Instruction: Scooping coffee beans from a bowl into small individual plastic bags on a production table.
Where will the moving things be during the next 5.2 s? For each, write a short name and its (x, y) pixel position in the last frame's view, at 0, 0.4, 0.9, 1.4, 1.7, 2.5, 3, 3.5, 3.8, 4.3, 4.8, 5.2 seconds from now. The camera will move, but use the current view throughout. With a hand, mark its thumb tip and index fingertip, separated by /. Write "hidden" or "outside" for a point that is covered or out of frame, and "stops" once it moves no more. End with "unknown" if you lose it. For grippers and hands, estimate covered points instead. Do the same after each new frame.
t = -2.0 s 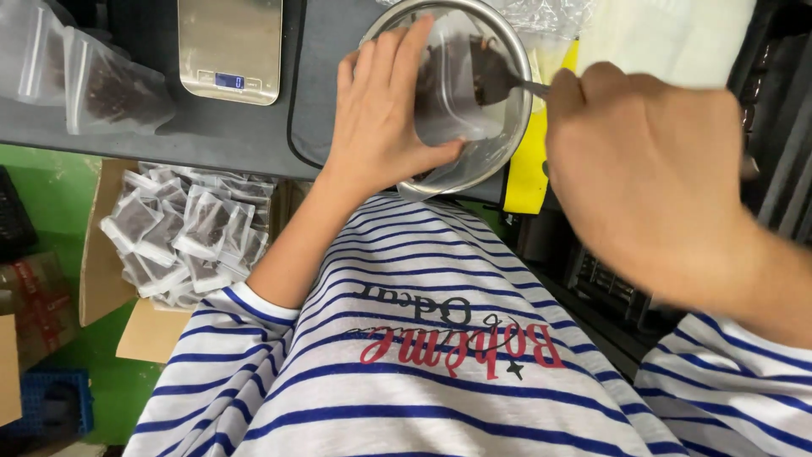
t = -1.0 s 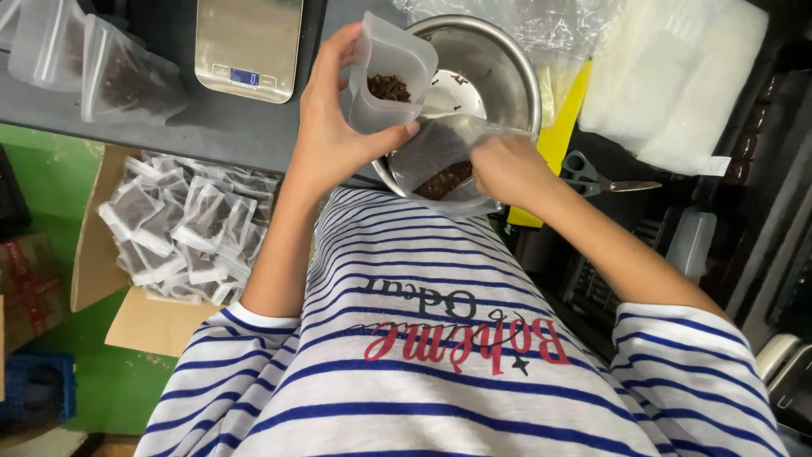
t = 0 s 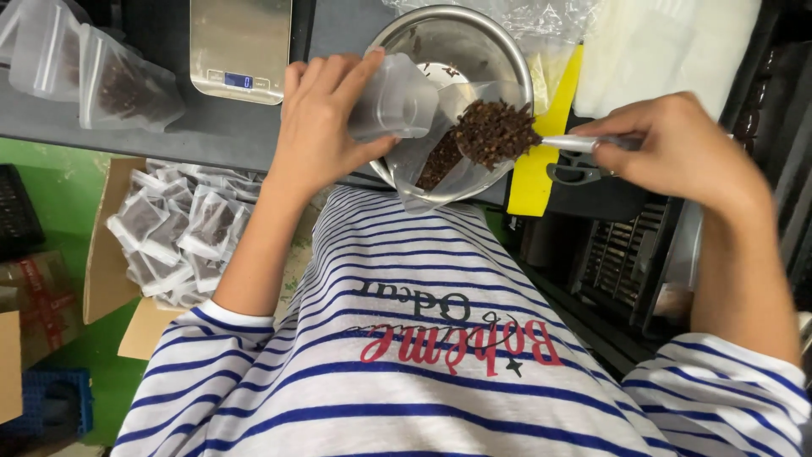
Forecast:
metal spoon: (543, 141) (513, 84) (606, 105) (597, 87) (613, 54) outside outside outside outside outside (548, 63) (504, 42)
small translucent zip pouch: (391, 99) (425, 80) (291, 35) (212, 18) (204, 8) (204, 8) (204, 8) (204, 8) (204, 8) (204, 8) outside (394, 34)
left hand: (395, 138)/(379, 56) (447, 131)/(416, 29) (322, 63)/outside (248, 9)/outside (317, 73)/(327, 86) (332, 150)/(329, 140) (334, 148)/(330, 140) (335, 145)/(333, 135) (334, 140)/(332, 131) (251, 44)/(125, 17) (290, 4)/outside (429, 68)/outside
right hand: (602, 153)/(577, 133) (562, 92)/(565, 108) (686, 142)/(662, 112) (626, 178)/(619, 140) (627, 97)/(630, 87) outside outside outside outside outside (602, 78)/(603, 87) (558, 87)/(527, 42)

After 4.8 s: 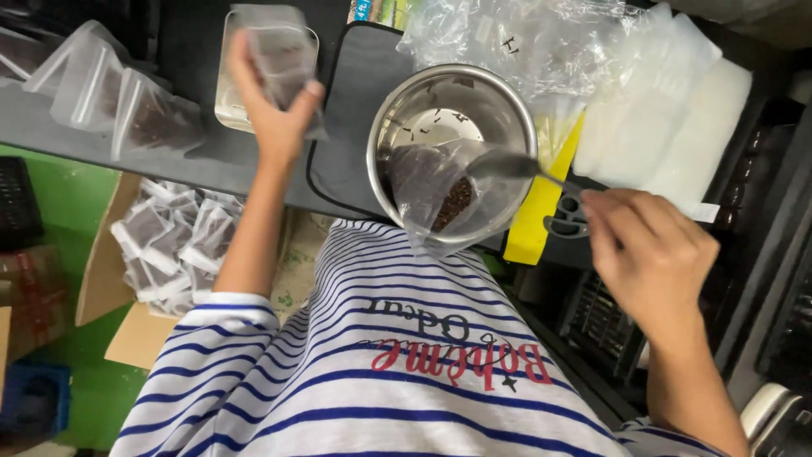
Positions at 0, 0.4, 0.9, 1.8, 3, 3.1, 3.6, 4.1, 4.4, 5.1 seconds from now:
metal spoon: (543, 175) (504, 157) (529, 161) (577, 179) (537, 170) (548, 163) (590, 156) (440, 145) stops
small translucent zip pouch: (282, 61) (408, 121) (428, 152) (399, 120) (236, 56) (236, 56) (236, 56) (246, 46) (329, 118) (365, 145)
clear plastic bag of beans: (441, 197) (441, 197) (441, 197) (441, 197) (456, 196) (457, 195) (454, 185) (452, 201) stops
left hand: (316, 83)/(243, 34) (437, 157)/(417, 72) (444, 186)/(441, 92) (401, 166)/(383, 62) (431, 205)/(423, 205) (416, 188)/(412, 190) (410, 147)/(400, 171) (273, 44)/(203, 11) (355, 147)/(314, 52) (387, 176)/(352, 84)
right hand: (588, 196)/(589, 203) (549, 200)/(525, 160) (576, 166)/(577, 203) (622, 195)/(620, 188) (508, 208)/(516, 209) (513, 214)/(519, 215) (553, 208)/(566, 212) (510, 234)/(528, 248) (536, 141)/(600, 79) (557, 94)/(553, 119)

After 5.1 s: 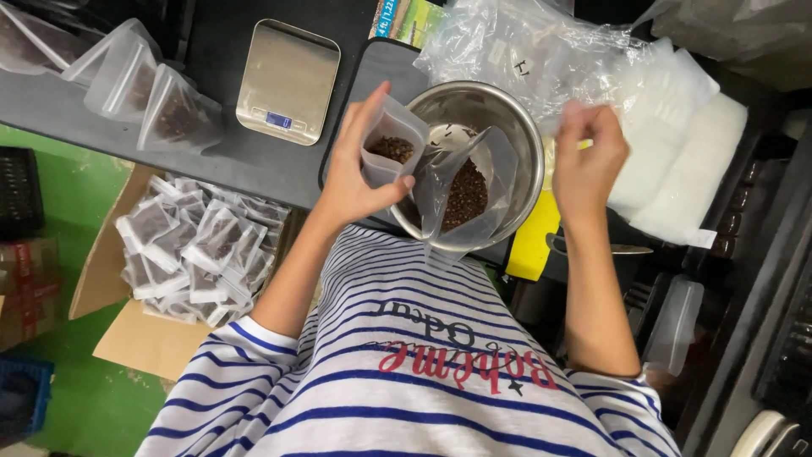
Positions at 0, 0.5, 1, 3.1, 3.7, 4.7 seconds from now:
small translucent zip pouch: (393, 143) (400, 166) (382, 191) hidden hidden hidden
small translucent zip pouch: hidden hidden hidden (696, 140) (698, 102) (485, 120)
left hand: (411, 174)/(385, 86) (435, 187)/(351, 110) (388, 173)/(385, 164) (117, 165)/(98, 159) (154, 108)/(151, 94) (508, 171)/(489, 174)
right hand: (574, 109)/(569, 132) (400, 216)/(419, 113) (410, 174)/(415, 175) (657, 173)/(664, 169) (724, 130)/(708, 129) (458, 192)/(476, 166)

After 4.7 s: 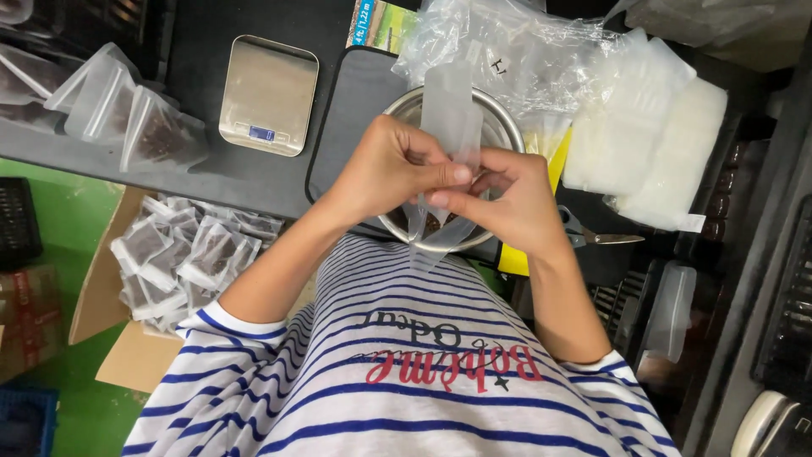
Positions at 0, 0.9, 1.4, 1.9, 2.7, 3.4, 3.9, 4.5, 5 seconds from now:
metal spoon: (466, 134) (466, 134) (466, 134) (466, 134) (466, 134) (466, 134) (446, 139) (488, 166) (495, 185)
small translucent zip pouch: (450, 127) (417, 107) (372, 133) (421, 117) (399, 131) (385, 160) (349, 205) (414, 199) (415, 201)
clear plastic bag of beans: (439, 231) (439, 231) (439, 231) (439, 231) (439, 231) (439, 231) (436, 186) (458, 185) (458, 196)
left hand: (474, 177)/(457, 181) (418, 136)/(397, 158) (433, 185)/(431, 197) (357, 94)/(335, 59) (320, 98)/(317, 107) (416, 223)/(406, 115) (372, 215)/(359, 160) (387, 147)/(420, 174) (396, 155)/(419, 167)
right hand: (427, 201)/(444, 173) (466, 137)/(469, 163) (443, 174)/(440, 168) (455, 175)/(479, 121) (426, 187)/(455, 129) (429, 209)/(439, 164) (425, 165)/(442, 149) (500, 161)/(495, 158) (488, 178)/(477, 181)

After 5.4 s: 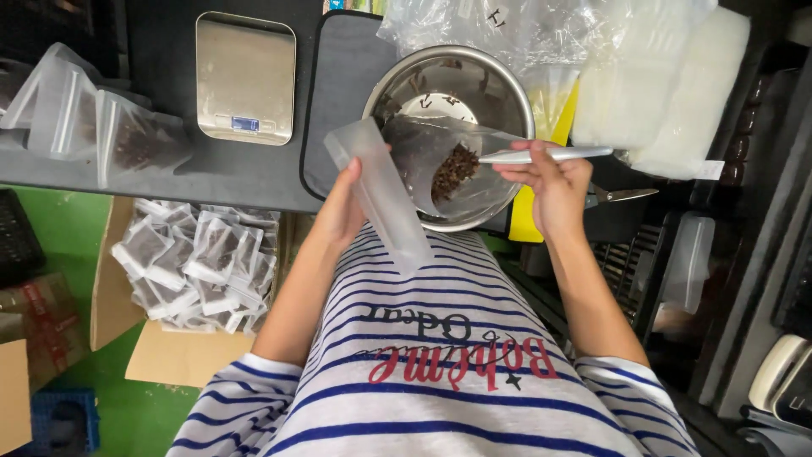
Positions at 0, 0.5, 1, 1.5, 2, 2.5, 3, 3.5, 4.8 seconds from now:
metal spoon: (507, 157) (547, 158) (619, 140) (610, 183) (514, 157) (505, 156) (497, 154) (495, 165) (561, 200)
small translucent zip pouch: (378, 197) (381, 144) (439, 139) (404, 117) (463, 130) (466, 135) (456, 131) (467, 137) (376, 61)
left hand: (356, 154)/(376, 148) (398, 190)/(392, 103) (461, 189)/(457, 86) (414, 155)/(360, 58) (415, 157)/(362, 66) (417, 161)/(367, 73) (413, 160)/(363, 72) (417, 163)/(370, 74) (374, 68)/(336, 5)
right hand: (535, 144)/(519, 145) (594, 145)/(573, 148) (669, 122)/(644, 130) (617, 185)/(604, 179) (512, 196)/(509, 175) (488, 148)/(476, 145) (497, 143)/(486, 139) (513, 157)/(499, 153) (594, 203)/(584, 199)

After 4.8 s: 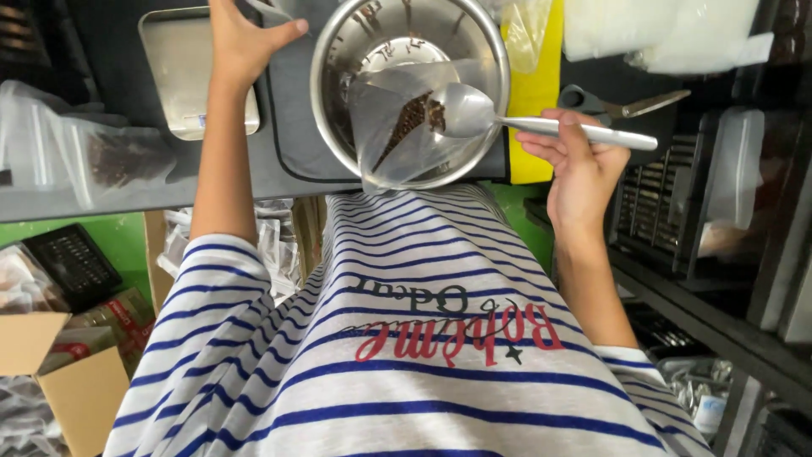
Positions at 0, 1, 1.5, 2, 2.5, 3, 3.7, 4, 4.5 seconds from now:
metal spoon: (527, 124) (517, 121) (518, 113) (521, 113) (531, 106) (533, 104) (519, 110) (526, 107) (532, 109)
small translucent zip pouch: (273, 13) (287, 33) (287, 33) (287, 33) (287, 33) (287, 33) hidden hidden hidden
left hand: (303, 23)/outside (265, 50)/outside (289, 47)/(275, 15) (295, 53)/(292, 28) (299, 56)/(299, 37) (299, 59)/(299, 42) (398, 105)/(392, 93) (420, 107)/(417, 97) (397, 105)/(397, 97)
right hand: (564, 118)/(553, 117) (564, 113)/(546, 114) (568, 111)/(548, 109) (576, 111)/(555, 107) (583, 105)/(563, 101) (583, 103)/(560, 100) (571, 105)/(552, 105) (576, 108)/(555, 106) (580, 110)/(559, 106)

